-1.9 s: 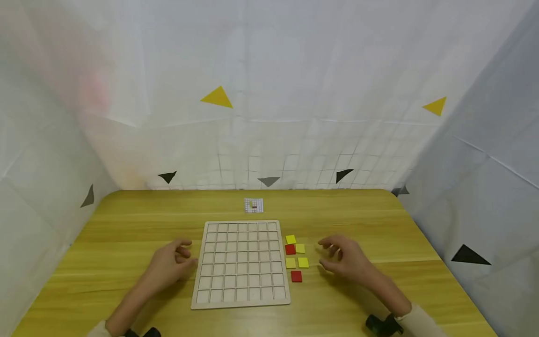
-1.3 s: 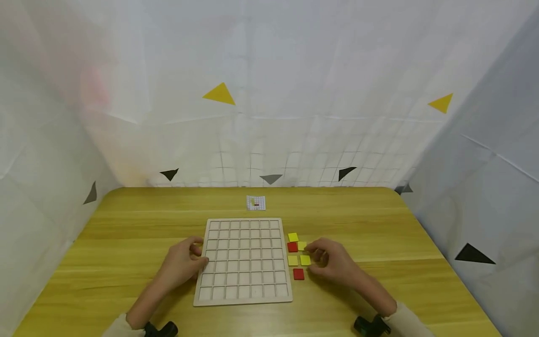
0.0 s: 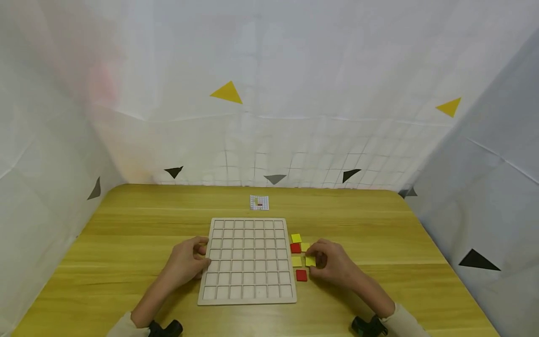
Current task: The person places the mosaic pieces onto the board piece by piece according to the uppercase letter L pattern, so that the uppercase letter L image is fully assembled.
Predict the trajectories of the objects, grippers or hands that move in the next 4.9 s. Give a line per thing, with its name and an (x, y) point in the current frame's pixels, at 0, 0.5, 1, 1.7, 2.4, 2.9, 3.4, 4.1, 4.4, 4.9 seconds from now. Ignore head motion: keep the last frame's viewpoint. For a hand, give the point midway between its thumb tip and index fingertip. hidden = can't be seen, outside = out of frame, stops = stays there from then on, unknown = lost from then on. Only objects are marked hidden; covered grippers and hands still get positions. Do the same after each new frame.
yellow square mosaic tile: (311, 261) (307, 256) (299, 252) (287, 247) (272, 242) (260, 237) (249, 233) (241, 230) stops
right hand: (314, 263) (311, 259) (303, 255) (290, 250) (276, 244) (264, 240) (254, 235) (244, 233) stops

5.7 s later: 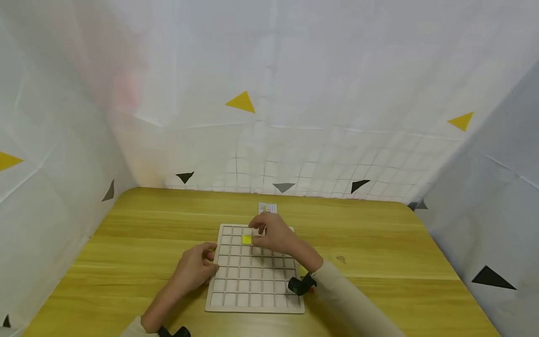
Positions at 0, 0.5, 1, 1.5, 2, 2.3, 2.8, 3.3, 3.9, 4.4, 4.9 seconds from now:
yellow square mosaic tile: hidden hidden (314, 257) (314, 257) (314, 257) (314, 257) (314, 257) (314, 256) (315, 256) (311, 252) (304, 249)
right hand: (257, 234) (273, 225) (293, 225) (310, 235) (318, 243) (323, 249) (320, 258) (318, 259) (319, 257) (315, 254) (308, 251)

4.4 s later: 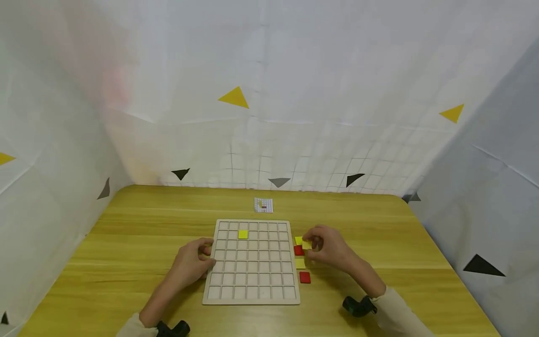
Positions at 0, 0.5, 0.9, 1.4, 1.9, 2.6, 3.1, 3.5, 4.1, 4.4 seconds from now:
yellow square mosaic tile: (307, 245) (300, 243) (294, 241) (286, 240) (277, 239) (264, 239) (252, 241) (246, 242) (243, 243) (242, 243)
right hand: (311, 247) (303, 245) (297, 244) (290, 243) (281, 242) (268, 242) (256, 243) (251, 244) stops

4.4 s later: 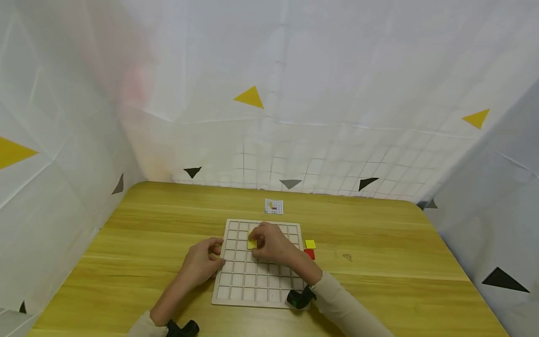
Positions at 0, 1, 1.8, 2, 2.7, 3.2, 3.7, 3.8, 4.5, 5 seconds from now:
right hand: (256, 247) (275, 240) (301, 239) (307, 241) (317, 245) (315, 246) (316, 246) (317, 245) (319, 244) (314, 243)

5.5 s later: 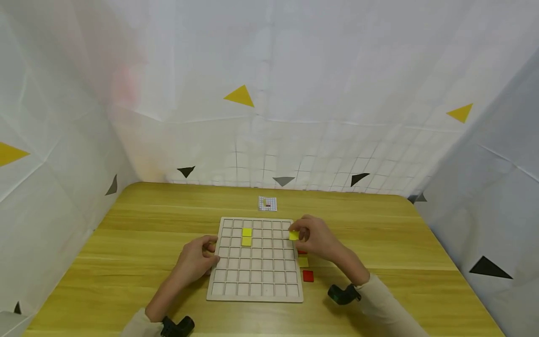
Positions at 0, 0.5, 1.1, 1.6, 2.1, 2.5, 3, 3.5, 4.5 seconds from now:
yellow square mosaic tile: (294, 236) (284, 237) (272, 241) (262, 244) (253, 248) (249, 250) stops
right hand: (298, 238) (289, 239) (277, 244) (267, 247) (258, 251) (254, 252) stops

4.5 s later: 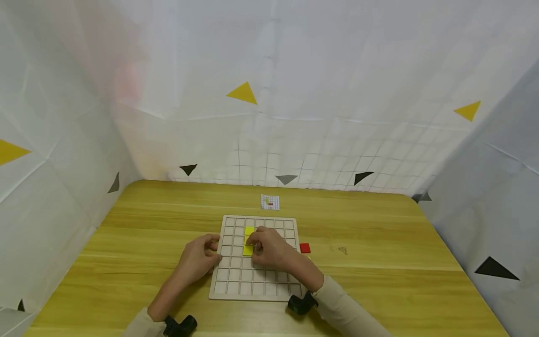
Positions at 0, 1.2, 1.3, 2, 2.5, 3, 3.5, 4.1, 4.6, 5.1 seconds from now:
yellow square mosaic tile: (306, 261) (306, 261) (306, 261) (306, 261) (306, 261) (306, 261) (306, 260) (307, 257) (303, 255) (295, 254)
right hand: (256, 251) (284, 246) (286, 246) (301, 250) (311, 257) (313, 260) (310, 262) (310, 260) (306, 258) (298, 258)

